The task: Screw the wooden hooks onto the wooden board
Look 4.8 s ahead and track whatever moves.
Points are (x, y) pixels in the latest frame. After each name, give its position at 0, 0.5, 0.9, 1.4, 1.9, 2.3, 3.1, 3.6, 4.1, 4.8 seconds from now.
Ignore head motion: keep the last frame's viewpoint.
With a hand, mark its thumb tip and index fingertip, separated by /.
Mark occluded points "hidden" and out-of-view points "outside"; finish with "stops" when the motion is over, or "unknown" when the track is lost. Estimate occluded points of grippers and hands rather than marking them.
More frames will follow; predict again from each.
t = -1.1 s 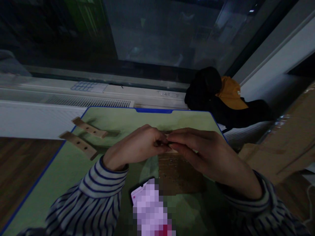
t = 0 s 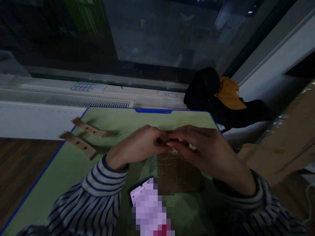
left hand: (168, 147)/(167, 149) (167, 148)/(167, 151) (172, 146)/(168, 146) (166, 148)/(168, 152) (169, 146)/(168, 145) (168, 146)/(167, 147) (168, 147)/(169, 146) (166, 147)/(167, 151) (169, 148)/(169, 148) (137, 145)/(138, 139)
right hand: (174, 146)/(168, 140) (176, 147)/(167, 141) (174, 148)/(169, 139) (175, 147)/(168, 140) (179, 145)/(167, 136) (172, 144)/(167, 137) (174, 143)/(169, 137) (171, 145)/(165, 138) (177, 147)/(163, 138) (183, 150)/(167, 135)

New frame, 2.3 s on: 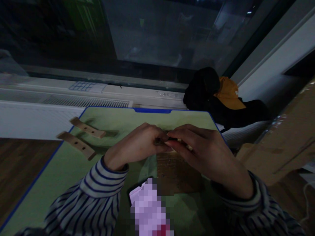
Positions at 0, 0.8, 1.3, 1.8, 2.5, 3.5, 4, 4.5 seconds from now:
left hand: (168, 146)/(167, 147) (168, 147)/(169, 146) (166, 147)/(166, 152) (169, 148)/(169, 148) (136, 146)/(138, 139) (148, 154)/(149, 143) (147, 156)/(148, 144) (148, 153)/(148, 144)
right hand: (172, 144)/(166, 137) (174, 143)/(169, 137) (171, 145)/(165, 138) (177, 148)/(162, 139) (183, 150)/(167, 135) unknown

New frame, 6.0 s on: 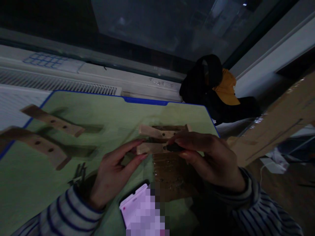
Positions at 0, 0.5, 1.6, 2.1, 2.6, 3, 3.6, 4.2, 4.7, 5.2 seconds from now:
small black screwdriver: (174, 147) (175, 149) (175, 148) (175, 147) (176, 145) (178, 151) (175, 147) (181, 144) (175, 150) (176, 153)
small dark screw: (164, 147) (167, 153) (169, 155) (168, 153) (167, 153) (171, 160) hidden hidden hidden hidden
left hand: (142, 155)/(142, 142) (143, 155)/(142, 141) (142, 152)/(141, 140) (142, 152)/(142, 140) (143, 153)/(142, 140) (156, 155)/(157, 141) (177, 152)/(173, 144) (173, 151)/(168, 148) (173, 154)/(170, 153) (172, 154)/(171, 151)
right hand: (181, 158)/(177, 146) (182, 158)/(180, 147) (183, 152)/(170, 137) (180, 155)/(168, 138) (176, 154)/(167, 137) (188, 157)/(169, 137) (185, 152)/(169, 142) (180, 154)/(176, 139) (177, 160)/(169, 145) (186, 159)/(170, 148)

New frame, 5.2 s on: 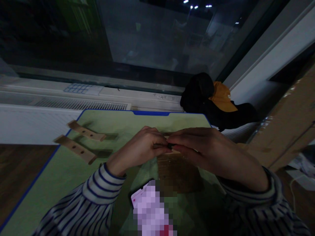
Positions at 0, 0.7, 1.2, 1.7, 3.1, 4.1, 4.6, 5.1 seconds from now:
small black screwdriver: (170, 146) (171, 144) (175, 139) (173, 144) (171, 143) (173, 141) (174, 144) (172, 144)
right hand: (177, 150)/(166, 143) (179, 149)/(166, 140) (174, 146)/(169, 137) (175, 149)/(172, 145) (175, 147)/(170, 142) (176, 148)/(168, 139) (176, 147)/(172, 143) (180, 148)/(175, 146)

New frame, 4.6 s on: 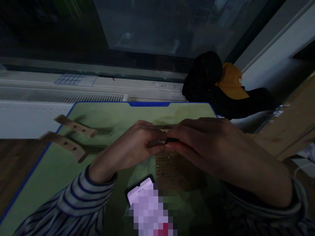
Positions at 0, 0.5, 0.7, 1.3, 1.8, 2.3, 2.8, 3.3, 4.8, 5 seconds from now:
right hand: (174, 145)/(170, 139) (178, 147)/(172, 143) (176, 145)/(174, 141) (181, 146)/(179, 145) (180, 149)/(171, 145) (176, 149)/(166, 136) (177, 143)/(172, 138) (179, 146)/(172, 141) (180, 147)/(171, 142) (177, 145)/(171, 140)

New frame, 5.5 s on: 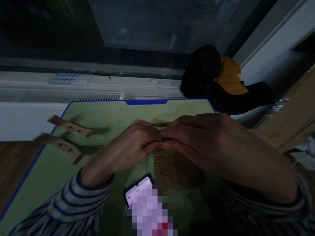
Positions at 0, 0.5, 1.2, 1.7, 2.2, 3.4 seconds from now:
left hand: (168, 143)/(166, 147) (167, 142)/(163, 144) (166, 143)/(160, 145) (165, 143)/(165, 145) (166, 144)/(168, 148) (166, 143)/(163, 145)
right hand: (177, 145)/(168, 140) (174, 146)/(158, 134) (173, 147)/(159, 135) (169, 144)/(168, 138) (179, 147)/(169, 140) (174, 147)/(165, 144)

